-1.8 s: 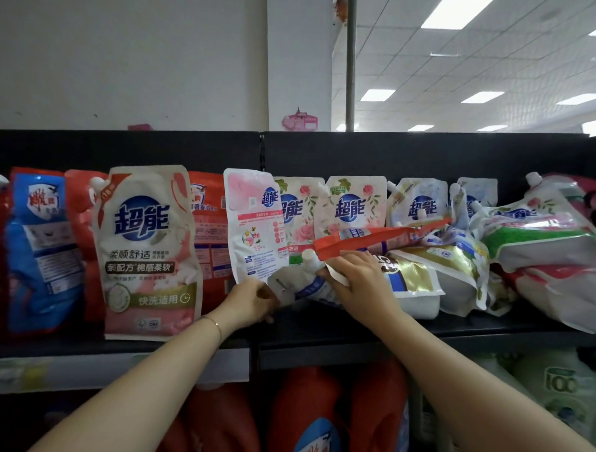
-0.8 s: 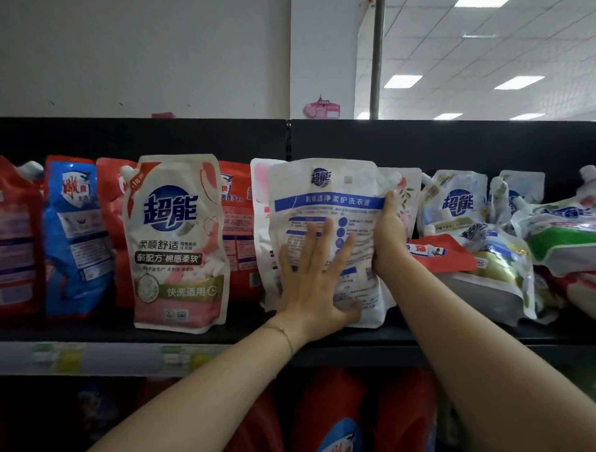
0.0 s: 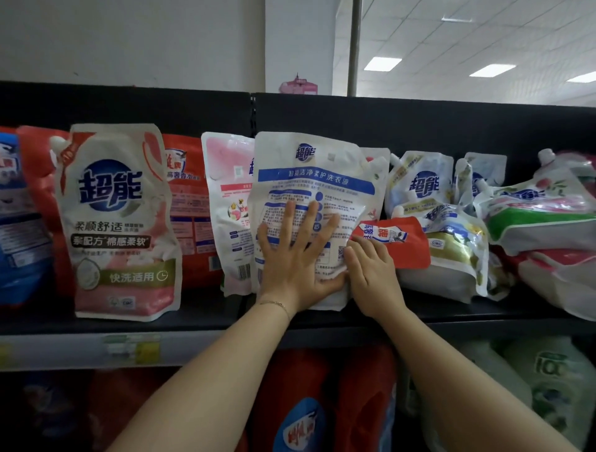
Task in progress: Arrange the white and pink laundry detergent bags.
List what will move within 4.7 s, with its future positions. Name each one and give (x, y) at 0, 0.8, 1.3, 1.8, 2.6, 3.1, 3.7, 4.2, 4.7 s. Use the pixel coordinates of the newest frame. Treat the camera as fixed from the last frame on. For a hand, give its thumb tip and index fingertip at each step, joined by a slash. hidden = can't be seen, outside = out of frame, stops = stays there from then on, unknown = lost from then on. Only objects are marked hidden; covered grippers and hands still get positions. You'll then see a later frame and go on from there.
red detergent pouch: (389, 242) (389, 242) (390, 238) (385, 238) (400, 192) (392, 193) (387, 212) (394, 217) (394, 217)
white and gold floral detergent pouch: (447, 253) (447, 253) (447, 253) (447, 253) (447, 253) (447, 253) (447, 253) (444, 249) (437, 247)
left hand: (346, 268)/(329, 212) (344, 263)/(331, 225) (367, 287)/(376, 264) (383, 253)/(392, 226) (390, 181)/(388, 182) (380, 150)/(388, 148) (413, 185)/(402, 141) (418, 213)/(410, 217) (397, 230)/(386, 232)
right hand: (350, 246)/(340, 246) (346, 244)/(343, 237) (354, 265)/(349, 256) (407, 213)/(390, 217) (413, 190)/(407, 189) (364, 233)/(361, 226) (394, 230)/(383, 210) (468, 208)/(469, 194) (468, 211)/(462, 212)

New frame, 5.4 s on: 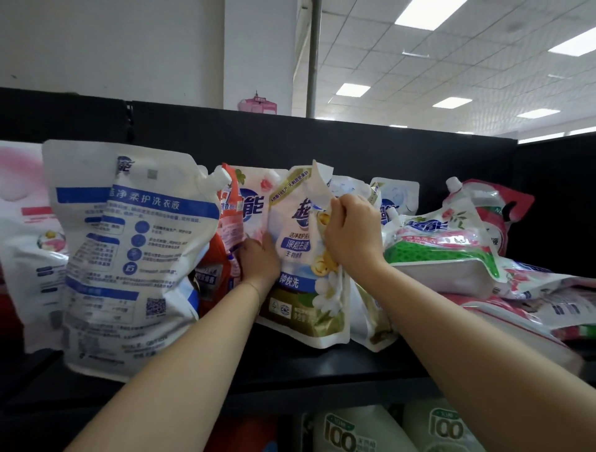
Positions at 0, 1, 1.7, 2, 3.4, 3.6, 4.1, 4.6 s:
white and gold floral detergent pouch: (307, 256) (309, 269) (317, 264) (282, 276) (353, 276) stops
pale blue and gold detergent pouch: (372, 317) (365, 313) (370, 318) (361, 307) (350, 323) (344, 296) (342, 247) (337, 259)
pink, white and green floral detergent pouch: (440, 253) (440, 253) (440, 253) (440, 253) (440, 253) (440, 253) (440, 253) (457, 270)
left hand: (267, 232)/(264, 244) (342, 331)/(339, 320) (350, 325)/(340, 326) (292, 290)/(278, 305) (340, 259)/(334, 261) (334, 234)/(331, 237) (324, 240)/(327, 245) (334, 277)/(306, 237)
right hand: (340, 197)/(337, 216) (370, 289)/(365, 275) (362, 277)/(351, 268) (343, 272)/(346, 263) (371, 296)/(369, 301) (378, 284)/(371, 287) (369, 299)/(362, 295) (376, 271)/(388, 282)

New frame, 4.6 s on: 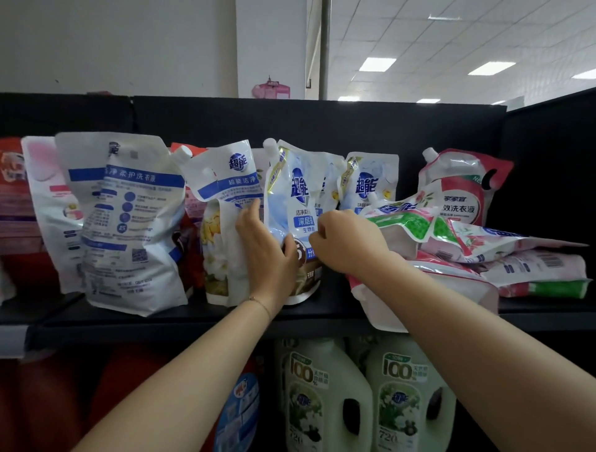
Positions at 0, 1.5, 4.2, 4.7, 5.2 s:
pink, white and green floral detergent pouch: (396, 228) (340, 201) (334, 211) stops
hot pink and white detergent pouch: (438, 289) (438, 289) (414, 284) (422, 266) (407, 248)
left hand: (286, 236)/(259, 202) (320, 199)/(320, 209) unknown
right hand: (317, 229)/(327, 238) (306, 244)/(311, 250) (396, 293)/(398, 249) (424, 264)/(420, 229) (407, 244)/(403, 214)

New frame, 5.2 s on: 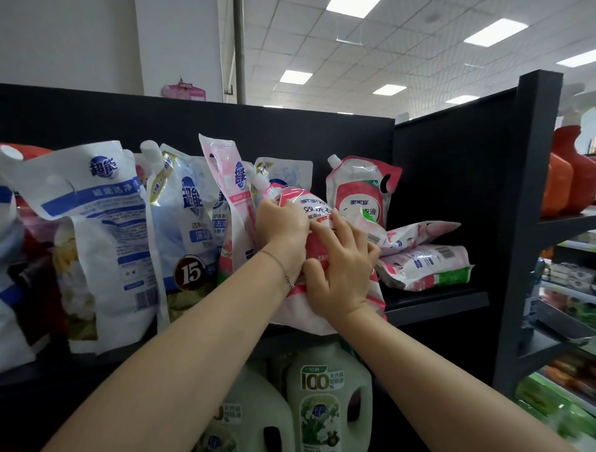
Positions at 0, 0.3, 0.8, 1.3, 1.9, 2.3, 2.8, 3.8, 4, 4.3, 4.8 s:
hot pink and white detergent pouch: (312, 256) (302, 213) (290, 230) (297, 219) (298, 220) (300, 221) (318, 220) stops
pink, white and green floral detergent pouch: (405, 235) (405, 235) (405, 235) (405, 235) (405, 235) (405, 235) (405, 235) (389, 227) (353, 206) (362, 209) (345, 204)
pink, white and green floral detergent pouch: (424, 267) (424, 267) (424, 267) (424, 267) (424, 267) (424, 267) (424, 267) (405, 274) (410, 271) (412, 268) (417, 251)
left hand: (278, 202)/(279, 200) (285, 185)/(288, 191) (270, 215)/(272, 219) (294, 225)/(297, 232) (298, 231)/(292, 225) (297, 244)/(295, 236) (323, 251)/(327, 241) (374, 218)/(363, 210) (339, 211)/(328, 214) (349, 221)/(331, 215) (337, 220)/(320, 219)
right hand: (307, 254)/(304, 221) (293, 264)/(301, 216) (282, 292)/(299, 222) (289, 276)/(304, 225) (292, 275)/(307, 228) (291, 276)/(296, 231) (319, 284)/(313, 257) (404, 277)/(399, 253) (397, 297)/(386, 258) (389, 275)/(377, 259) (396, 236)/(408, 251)

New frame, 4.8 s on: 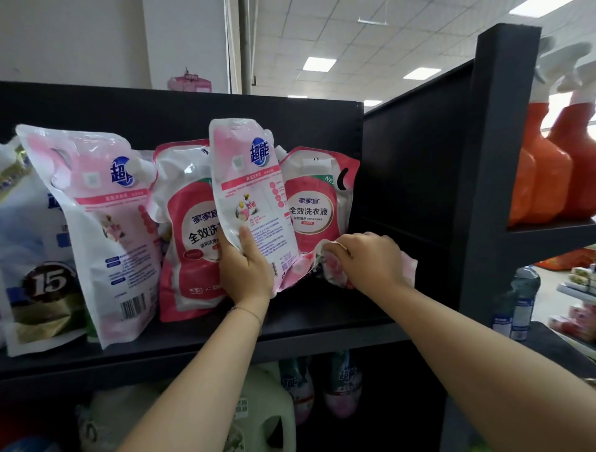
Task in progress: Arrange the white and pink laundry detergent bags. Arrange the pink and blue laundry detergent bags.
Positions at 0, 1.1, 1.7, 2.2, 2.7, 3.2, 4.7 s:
pink, white and green floral detergent pouch: (253, 205) (249, 207) (275, 218) (281, 219) (280, 224) (275, 219) hidden
pink, white and green floral detergent pouch: (349, 263) (354, 239) (364, 205) (331, 224) (331, 216) (328, 229) hidden
left hand: (240, 224)/(233, 222) (237, 230)/(226, 225) (256, 230)/(250, 230) (304, 261)/(265, 226) (284, 293)/(261, 247) (210, 308)/(203, 279) outside
right hand: (328, 243)/(344, 261) (357, 200)/(365, 230) (398, 182)/(387, 208) (304, 257)/(332, 236) (313, 268)/(347, 238) (247, 299)/(250, 282) outside

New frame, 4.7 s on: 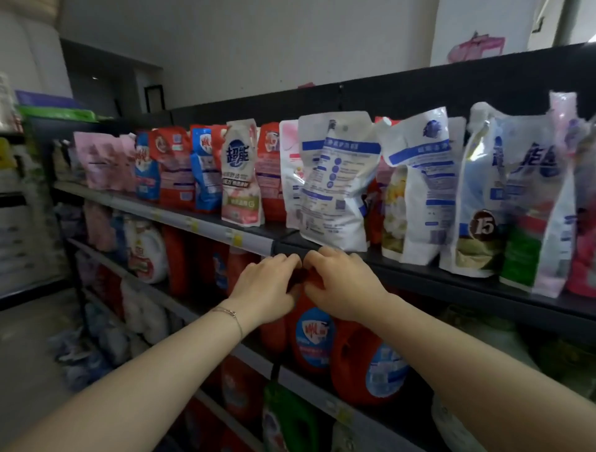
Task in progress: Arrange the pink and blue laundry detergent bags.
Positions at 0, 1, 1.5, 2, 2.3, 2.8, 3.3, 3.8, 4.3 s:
light pink detergent pouch: (86, 160) (86, 160) (86, 160) (86, 160) (86, 160) (86, 160) (101, 157) (109, 164) (120, 166)
left hand: (300, 283)/(304, 264) (99, 235)/(97, 229) (76, 199)/(74, 193) (69, 197)/(67, 191) (67, 194)/(66, 188) (72, 185)/(76, 179) (98, 177)/(104, 180) (106, 176)/(115, 174) (113, 176)/(119, 173)
right hand: (302, 277)/(301, 259) (111, 227)/(117, 219) (87, 195)/(89, 187) (78, 186)/(82, 180) (75, 184)/(78, 179) (76, 175)/(79, 174) (82, 175)/(87, 177) (99, 178)/(104, 177) (113, 172)/(113, 176)

